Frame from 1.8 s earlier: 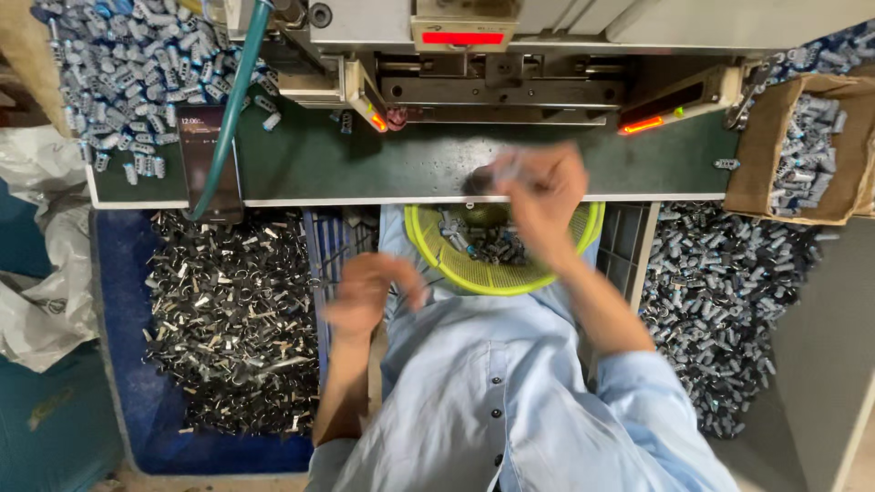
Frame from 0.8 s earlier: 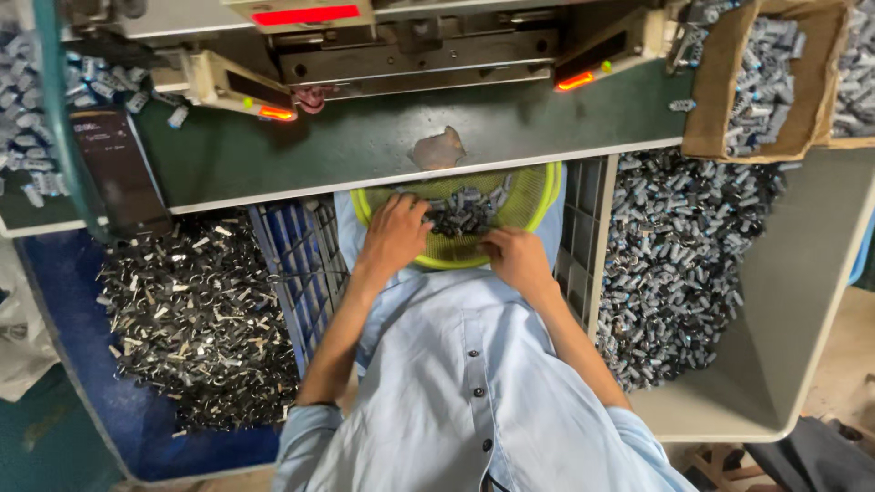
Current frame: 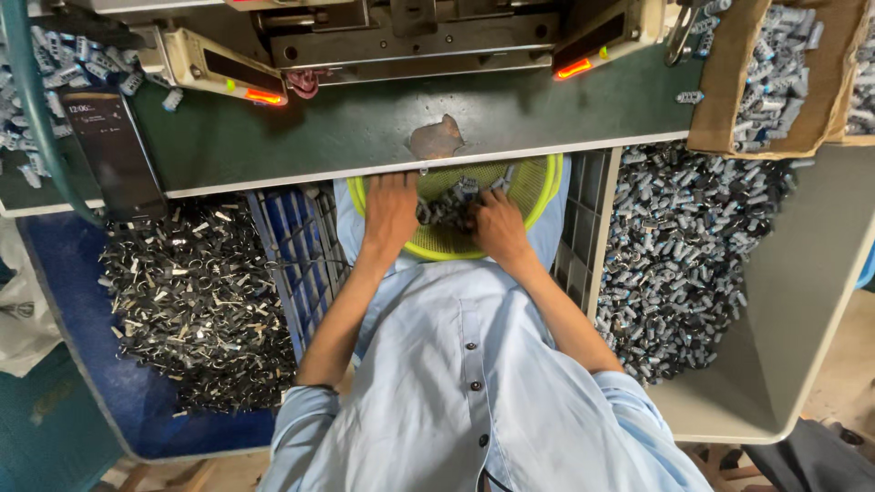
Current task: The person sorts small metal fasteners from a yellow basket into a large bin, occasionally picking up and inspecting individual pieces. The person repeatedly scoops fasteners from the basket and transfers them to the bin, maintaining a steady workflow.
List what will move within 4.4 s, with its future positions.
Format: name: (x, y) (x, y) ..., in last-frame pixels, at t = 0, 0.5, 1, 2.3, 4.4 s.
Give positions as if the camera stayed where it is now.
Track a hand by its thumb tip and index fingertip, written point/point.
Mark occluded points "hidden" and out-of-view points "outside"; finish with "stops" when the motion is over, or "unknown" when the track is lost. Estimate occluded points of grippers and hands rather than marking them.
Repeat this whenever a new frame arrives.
small fastener with metal ring: hidden hidden (440, 218) (376, 252) hidden
left hand: (408, 203)/(413, 177) (437, 237)/(439, 222) (437, 227)/(432, 219) (363, 272)/(365, 258) (462, 241)/(470, 234)
right hand: (473, 228)/(472, 213) (463, 247)/(458, 233) (452, 228)/(451, 216) (389, 242)/(405, 233) (456, 77)/(452, 56)

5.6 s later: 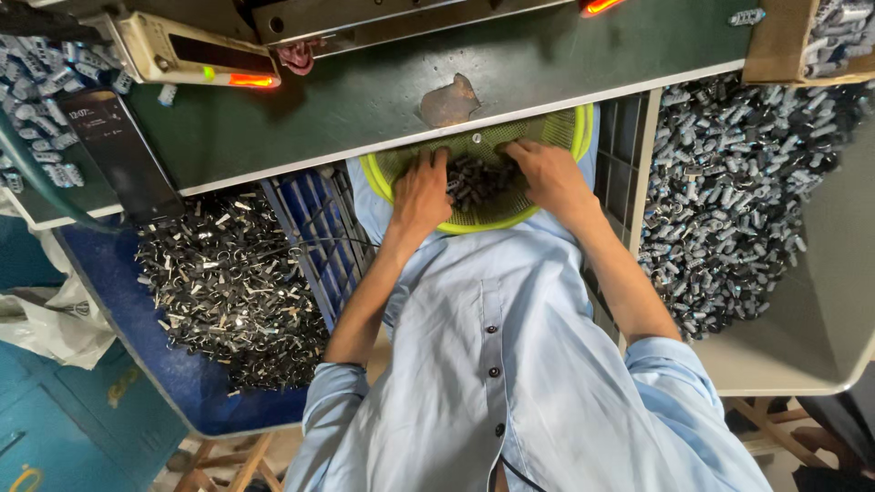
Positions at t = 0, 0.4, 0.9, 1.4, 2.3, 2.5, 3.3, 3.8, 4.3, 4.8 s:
handful of grey fasteners: (474, 182) (473, 184) (462, 195) (465, 183) (475, 164) (477, 166) (491, 163) (516, 162) (590, 190) (672, 215)
left hand: (443, 196)/(441, 156) (444, 195)/(451, 151) (441, 202)/(456, 176) (456, 197)/(463, 165) (403, 155)/(439, 165) (425, 164)/(452, 172) (448, 154)/(457, 165) (518, 197)/(522, 173) (536, 201)/(545, 190) (683, 166)/(693, 136)
right hand: (529, 186)/(507, 150) (511, 194)/(496, 156) (466, 230)/(469, 173) (501, 165)/(476, 156) (512, 144)/(481, 123) (502, 145)/(474, 130) (507, 143)/(491, 137) (542, 148)/(526, 145) (604, 167)/(596, 162) (668, 194)/(666, 182)

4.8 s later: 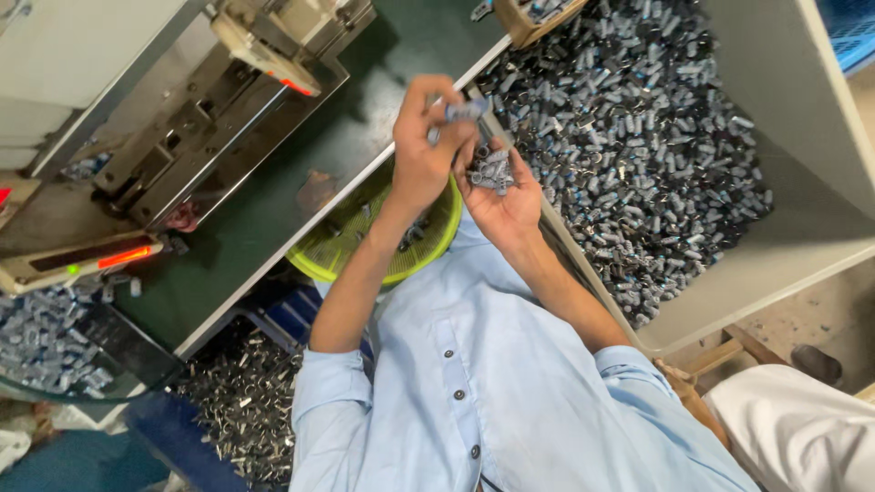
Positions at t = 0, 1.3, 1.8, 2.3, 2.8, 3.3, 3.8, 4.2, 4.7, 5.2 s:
handful of grey fasteners: (491, 168) (534, 123) (547, 119) outside hidden hidden hidden hidden hidden hidden
blue-tipped grey fastener: hidden hidden hidden (474, 104) (444, 155) (416, 202) (390, 245) (429, 230) (456, 218) hidden
small grey fastener: hidden hidden hidden hidden hidden hidden hidden (416, 235) (419, 226) (392, 220)
left hand: (469, 127)/(452, 103) (522, 148)/(517, 148) (541, 142)/(545, 127) (484, 60)/(490, 71) (296, 309)/(296, 307) (339, 287)/(347, 288) (397, 248)/(390, 231) (433, 232)/(426, 199) (441, 225)/(436, 195) (405, 228)/(399, 209)
right hand: (516, 150)/(500, 143) (564, 113)/(553, 97) (576, 109)/(569, 91) outside unknown

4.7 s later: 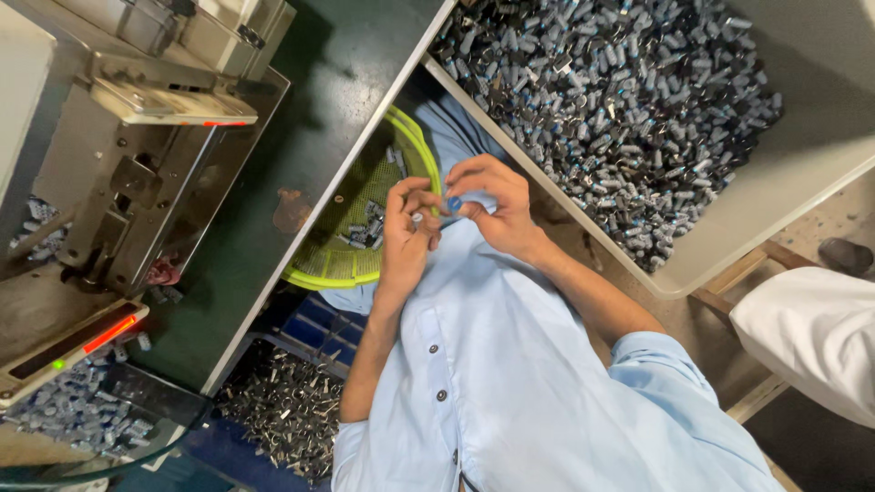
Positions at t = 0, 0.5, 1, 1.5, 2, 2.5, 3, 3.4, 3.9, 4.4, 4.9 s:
small grey fastener: (416, 220) (386, 219) (385, 203) hidden hidden hidden hidden hidden hidden hidden hidden
handful of grey and blue fasteners: (365, 230) (365, 230) (365, 230) (365, 230) (365, 230) (365, 230) (357, 238) (370, 231) (378, 243) (378, 244) (359, 241)
left hand: (438, 213)/(426, 183) (402, 224)/(391, 206) (386, 221)/(383, 204) (363, 247)/(355, 236) (349, 248)/(326, 230) (335, 246)/(320, 224) (335, 242)/(325, 221) (356, 240)/(357, 218) (383, 250)/(375, 237) (384, 249)/(379, 241) (361, 246)/(360, 234)
right hand: (453, 203)/(454, 189) (438, 56)/(448, 32) (403, 189)/(388, 180) outside (403, 173)/(387, 163) (396, 211)/(363, 188) (390, 222)/(366, 219) (403, 220)/(365, 207) (400, 252)/(381, 226) (395, 246)/(381, 235) (374, 229)/(381, 220)

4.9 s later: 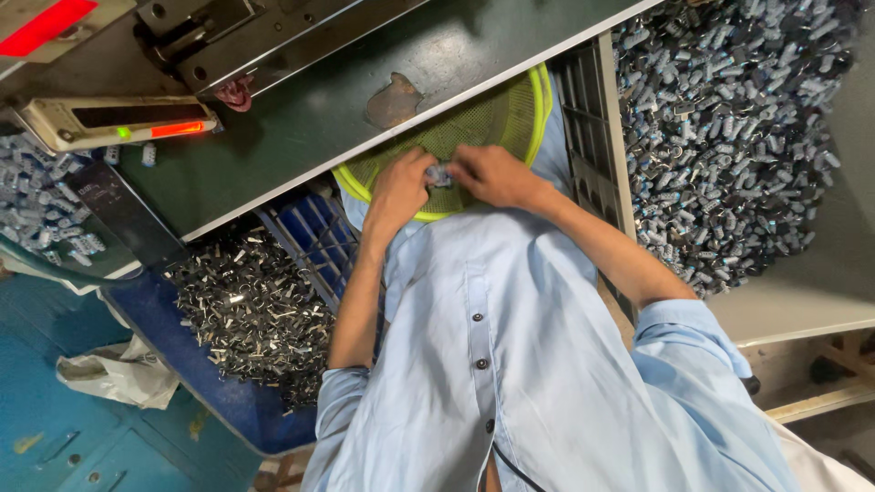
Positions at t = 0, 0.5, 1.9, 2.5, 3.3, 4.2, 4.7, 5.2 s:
handful of grey and blue fasteners: (439, 175) (471, 150) (468, 160) (476, 155) (479, 152) (619, 124) hidden hidden
left hand: (428, 180)/(433, 168) (448, 181)/(453, 167) (457, 138)/(455, 122) (464, 162)/(468, 140) (467, 144)/(469, 136) unknown
right hand: (452, 170)/(460, 166) (488, 108)/(475, 121) (483, 119)/(465, 131) (492, 117)/(471, 116) (496, 118)/(473, 112) (680, 89)/(675, 80) unknown

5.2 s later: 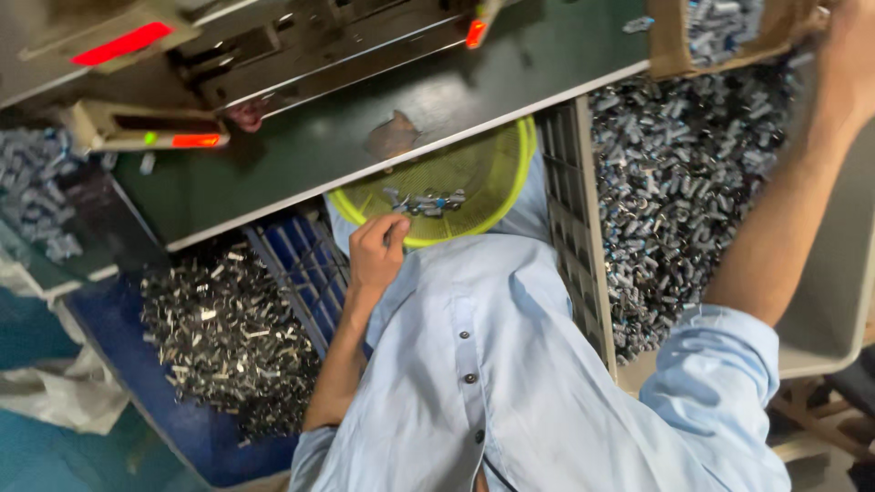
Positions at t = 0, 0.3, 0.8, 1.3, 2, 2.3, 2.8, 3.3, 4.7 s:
small bunch of grey fasteners: (428, 204) (428, 204) (426, 203) (415, 209) (416, 207) (422, 209) (424, 210) (423, 212) (565, 159)
left hand: (406, 223)/(404, 219) (402, 209)/(395, 196) (396, 211)/(399, 200) (393, 214)/(396, 202) (397, 206)/(401, 203) (406, 206)/(404, 201) (382, 190)/(383, 179) (387, 172)/(386, 155) (484, 217)/(496, 211)
right hand: outside (534, 158)/(531, 154) (452, 210)/(448, 193) (438, 222)/(431, 208) (424, 208)/(412, 192) (429, 217)/(418, 197) (436, 214)/(422, 204) (436, 214)/(429, 206) (562, 162)/(548, 169)

